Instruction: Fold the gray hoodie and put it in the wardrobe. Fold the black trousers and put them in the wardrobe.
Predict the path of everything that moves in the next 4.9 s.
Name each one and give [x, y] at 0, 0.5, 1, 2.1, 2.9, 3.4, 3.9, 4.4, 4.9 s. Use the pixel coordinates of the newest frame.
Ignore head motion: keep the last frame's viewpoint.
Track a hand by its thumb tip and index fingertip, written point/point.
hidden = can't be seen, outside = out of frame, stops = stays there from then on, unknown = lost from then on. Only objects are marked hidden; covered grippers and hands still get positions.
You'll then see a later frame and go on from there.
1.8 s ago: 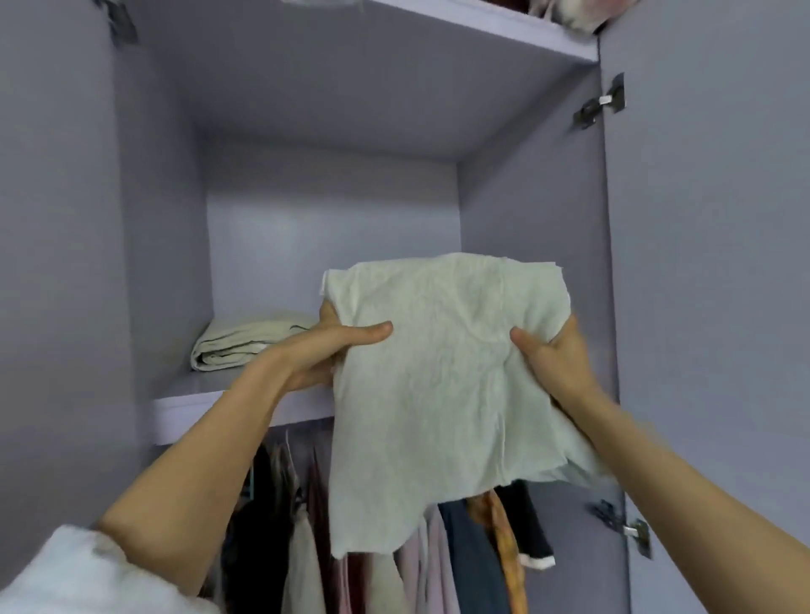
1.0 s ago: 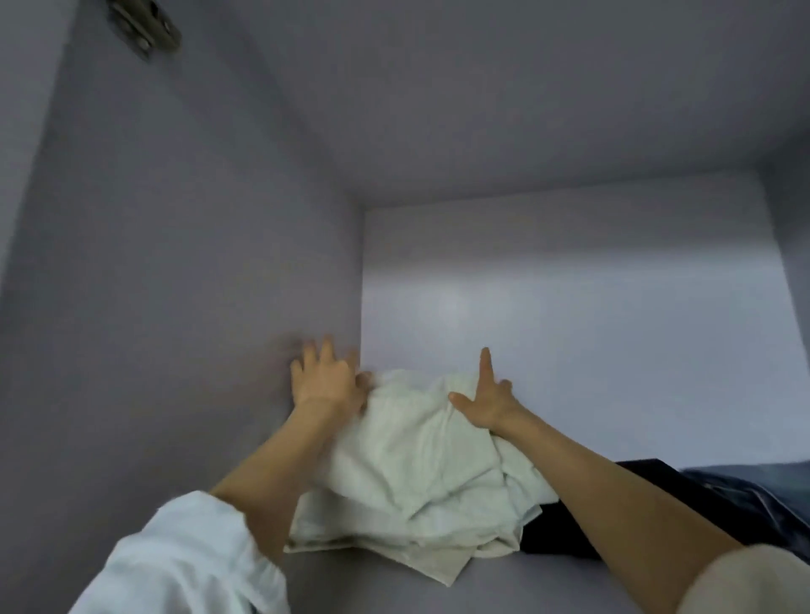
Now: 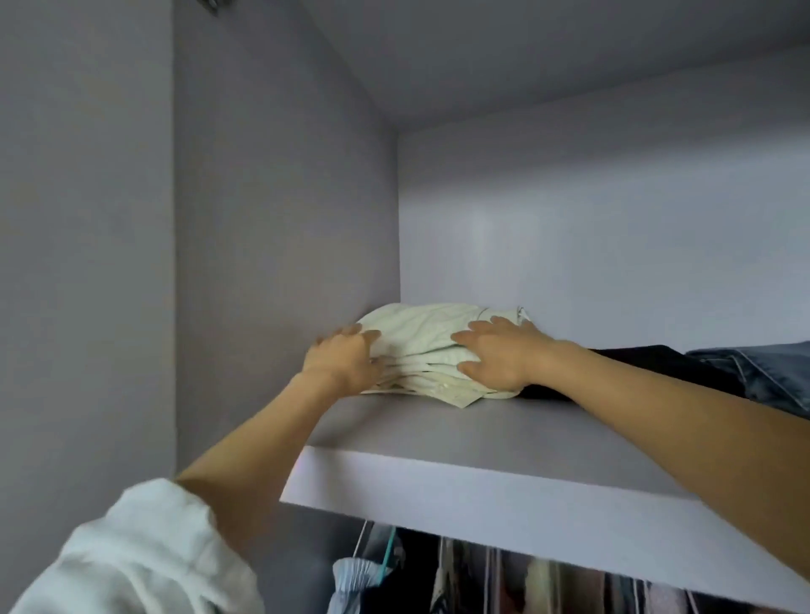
pale gray folded hoodie: [428, 334] [357, 443] hidden hidden hidden hidden hidden hidden hidden
left hand: [388, 356]/[380, 327] outside unknown
right hand: [457, 361]/[451, 330] outside unknown

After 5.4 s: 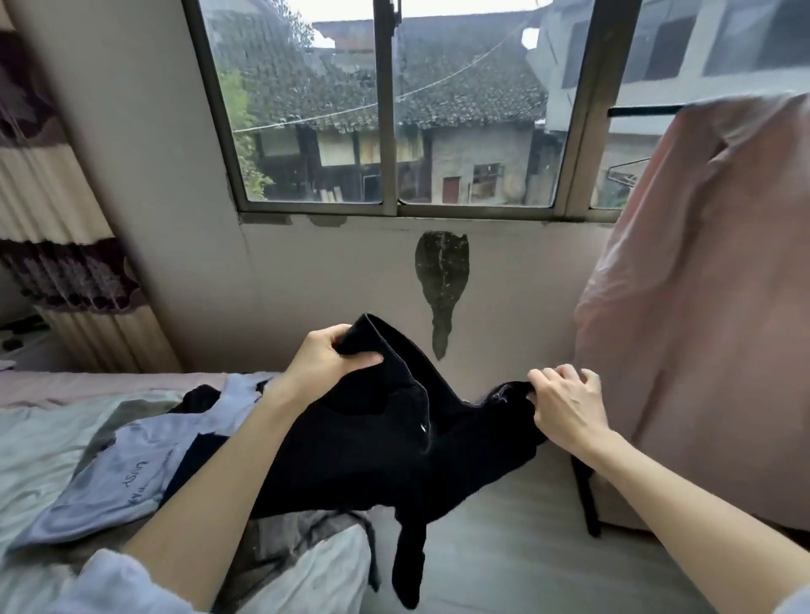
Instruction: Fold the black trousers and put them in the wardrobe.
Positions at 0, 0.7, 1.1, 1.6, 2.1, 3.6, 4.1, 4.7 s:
black trousers: [386, 449] [757, 523] outside outside [666, 529] [616, 523] [570, 564] [189, 508]
left hand: [380, 357]/[378, 343] [613, 334]/[641, 317] [691, 394]/[691, 375] [759, 392]/[732, 376] [643, 352]/[622, 346] [570, 328]/[554, 328] [499, 336]/[483, 312] outside
right hand: [545, 408]/[541, 397] outside [768, 350]/[749, 332] outside [734, 407]/[733, 415] [676, 329]/[677, 318] [588, 317]/[573, 303] [143, 206]/[83, 175]

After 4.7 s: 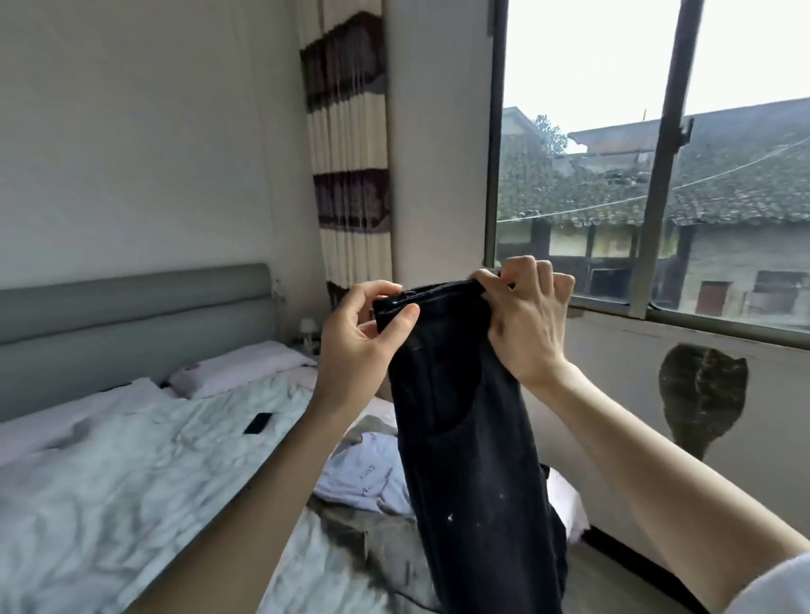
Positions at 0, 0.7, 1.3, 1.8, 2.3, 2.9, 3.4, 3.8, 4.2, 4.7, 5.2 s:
black trousers: [483, 494] [263, 479] [292, 559] [318, 609] [316, 604] [320, 599] [327, 602] [325, 596] [321, 596] [319, 600] [302, 604]
left hand: [417, 308]/[410, 295] [202, 388]/[194, 383] [234, 529]/[224, 525] outside outside outside outside outside outside outside [239, 606]/outside
right hand: [501, 297]/[480, 278] [260, 373]/[247, 366] [302, 506]/[296, 495] outside/[390, 600] outside outside outside outside [389, 584]/[394, 575] [384, 570]/[382, 563] [305, 567]/[310, 542]

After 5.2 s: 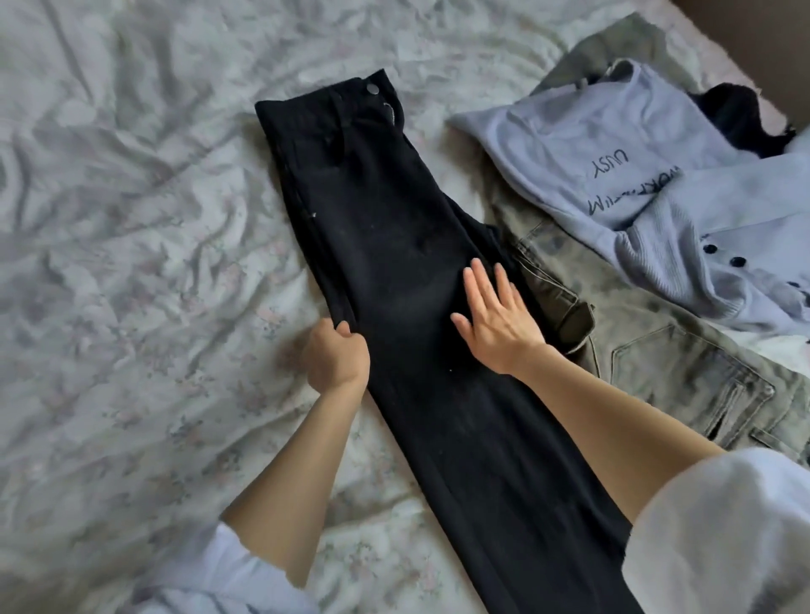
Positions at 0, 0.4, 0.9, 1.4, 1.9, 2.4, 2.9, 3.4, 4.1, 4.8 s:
black trousers: [437, 367] [425, 343] [427, 326] [425, 297] [478, 389] [476, 404] [481, 404] [474, 373] [353, 309] [496, 469]
left hand: [336, 325]/[337, 332] [330, 229]/[302, 237] [299, 164]/[264, 171] [338, 152]/[346, 119] [342, 330]/[391, 327] [358, 370]/[398, 351] [436, 383]/[408, 339] [374, 281]/[358, 259] [187, 166]/[170, 150] [418, 522]/[408, 443]
right hand: [454, 312]/[469, 267] [405, 249]/[412, 211] [378, 230]/[380, 193] [463, 86]/[438, 123] [476, 243]/[476, 253] [501, 336]/[508, 267] [449, 331]/[445, 302] [446, 270]/[402, 216] [307, 104]/[268, 79] [541, 410]/[500, 369]

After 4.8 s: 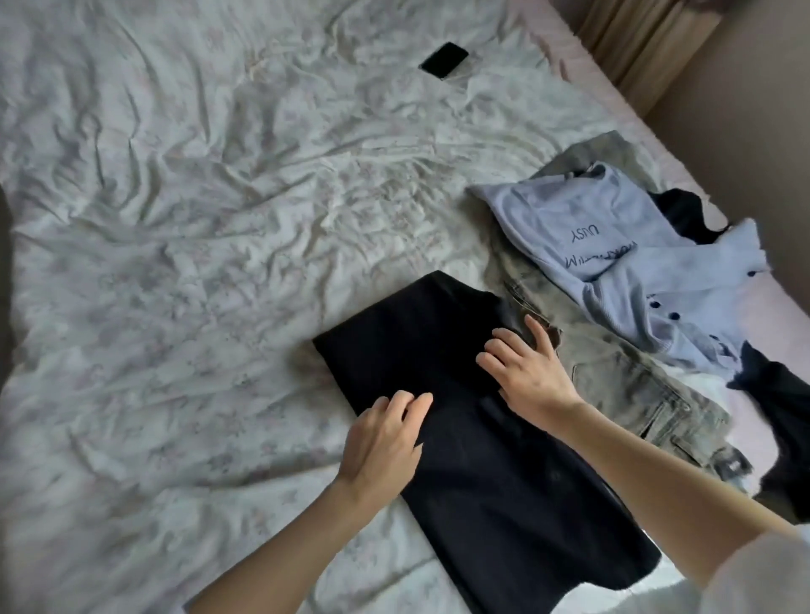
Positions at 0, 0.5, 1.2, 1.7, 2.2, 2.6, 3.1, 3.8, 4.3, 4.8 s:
black trousers: [481, 437] [462, 456] [464, 444] [445, 440] [471, 477] [467, 474] [461, 474] hidden hidden hidden
left hand: [421, 469]/[422, 407] [393, 413]/[389, 377] [386, 356]/[389, 335] [399, 366]/[398, 329] [451, 507]/[452, 449] [437, 449]/[396, 405] [429, 429]/[422, 410] unknown
right hand: [517, 403]/[491, 369] [492, 427]/[488, 403] [454, 370]/[457, 350] [485, 334]/[477, 335] [523, 506]/[529, 505] [518, 502]/[524, 509] [512, 480]/[508, 470] unknown

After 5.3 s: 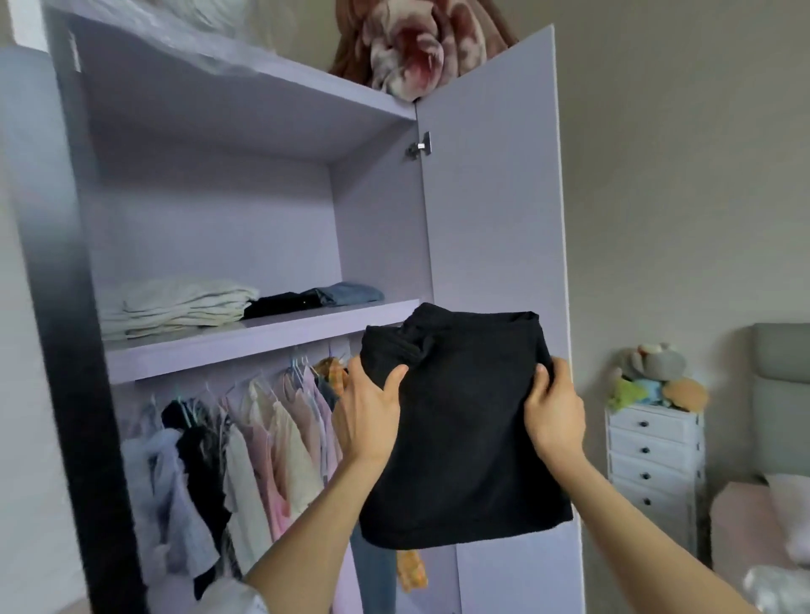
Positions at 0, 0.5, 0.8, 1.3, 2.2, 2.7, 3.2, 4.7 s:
black trousers: [462, 424] [407, 314] [356, 268] [300, 253] [292, 282] [293, 283] [321, 277] hidden
left hand: [398, 358]/[357, 348] [363, 270]/[334, 255] [325, 240]/[297, 217] [272, 223]/[254, 203] [290, 302]/[284, 276] [287, 306]/[277, 281] [291, 304]/[281, 288] unknown
right hand: [547, 366]/[543, 363] [433, 274]/[449, 248] [383, 236]/[390, 221] [322, 225]/[326, 215] [293, 274]/[289, 285] [300, 295]/[296, 282] [323, 296]/[313, 293] unknown

